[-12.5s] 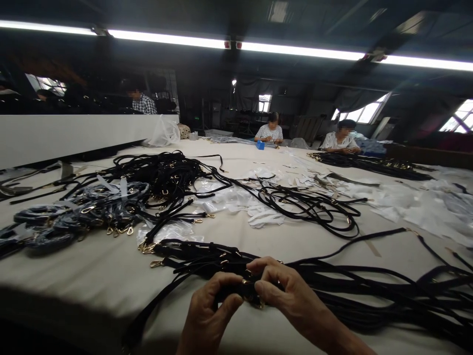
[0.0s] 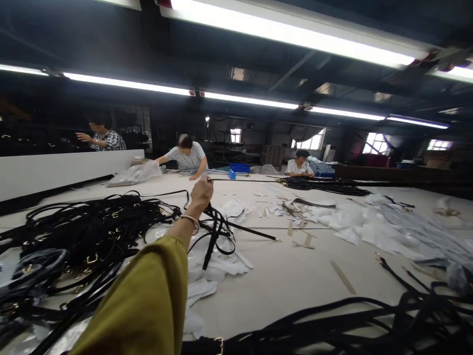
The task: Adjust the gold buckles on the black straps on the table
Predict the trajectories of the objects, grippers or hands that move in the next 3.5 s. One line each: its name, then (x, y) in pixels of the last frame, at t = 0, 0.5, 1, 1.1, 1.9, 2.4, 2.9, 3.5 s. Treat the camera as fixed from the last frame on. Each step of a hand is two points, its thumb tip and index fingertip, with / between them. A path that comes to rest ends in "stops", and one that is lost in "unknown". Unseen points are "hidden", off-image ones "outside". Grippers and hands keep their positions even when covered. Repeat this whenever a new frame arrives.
black strap with gold buckle: (303, 181) (290, 283) (270, 313) (270, 313) (270, 313) hidden hidden hidden
black strap with gold buckle: (211, 247) (211, 247) (211, 247) (185, 257) (238, 207) (294, 226) (285, 311) (285, 311)
black strap with gold buckle: (240, 227) (240, 227) (240, 227) (240, 227) (240, 227) (240, 227) (240, 227) (221, 233)
left hand: (219, 188)/(216, 186) (186, 258)/(179, 256) (184, 280)/(173, 298) (191, 272)/(185, 281) (193, 252)/(187, 260) (161, 276)/(157, 284) (176, 276)/(179, 268) (201, 223)/(197, 223)

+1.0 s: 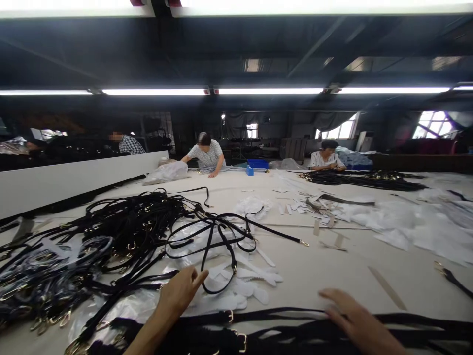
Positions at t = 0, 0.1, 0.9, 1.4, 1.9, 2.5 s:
black strap with gold buckle: (209, 245) (202, 251) (256, 203) (322, 225) (312, 315) (312, 315)
black strap with gold buckle: (259, 226) (259, 226) (259, 226) (259, 226) (259, 226) (239, 229)
left hand: (206, 271)/(197, 286) (212, 264)/(207, 271) (212, 245)/(207, 253) (184, 265)/(181, 272) (198, 266)/(201, 259) (219, 218)/(216, 217)
right hand: (331, 304)/(322, 292) (316, 318)/(306, 306) (326, 134)/(317, 134) unknown

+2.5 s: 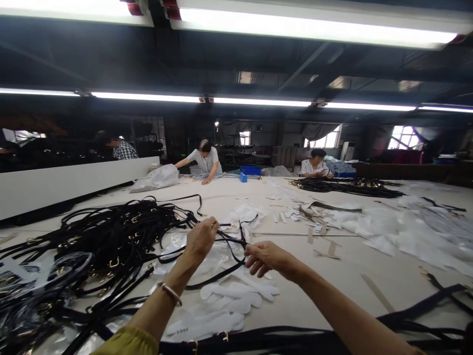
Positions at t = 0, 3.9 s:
left hand: (214, 229)/(211, 228) (251, 277)/(254, 264)
right hand: (246, 247)/(246, 260) (295, 157)/(291, 155)

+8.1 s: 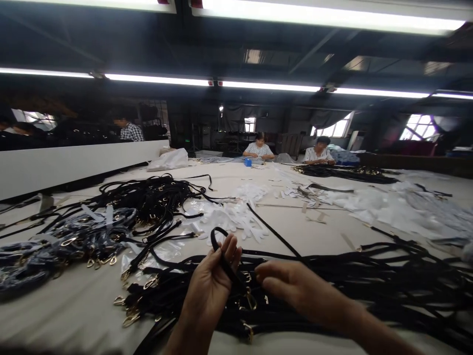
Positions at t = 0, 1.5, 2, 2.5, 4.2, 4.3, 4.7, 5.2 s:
black strap with gold buckle: (229, 268) (219, 307) (224, 278) (228, 258) (196, 334) (209, 337) (230, 337) (248, 339)
left hand: (222, 253)/(223, 239) (214, 283)/(229, 295) unknown

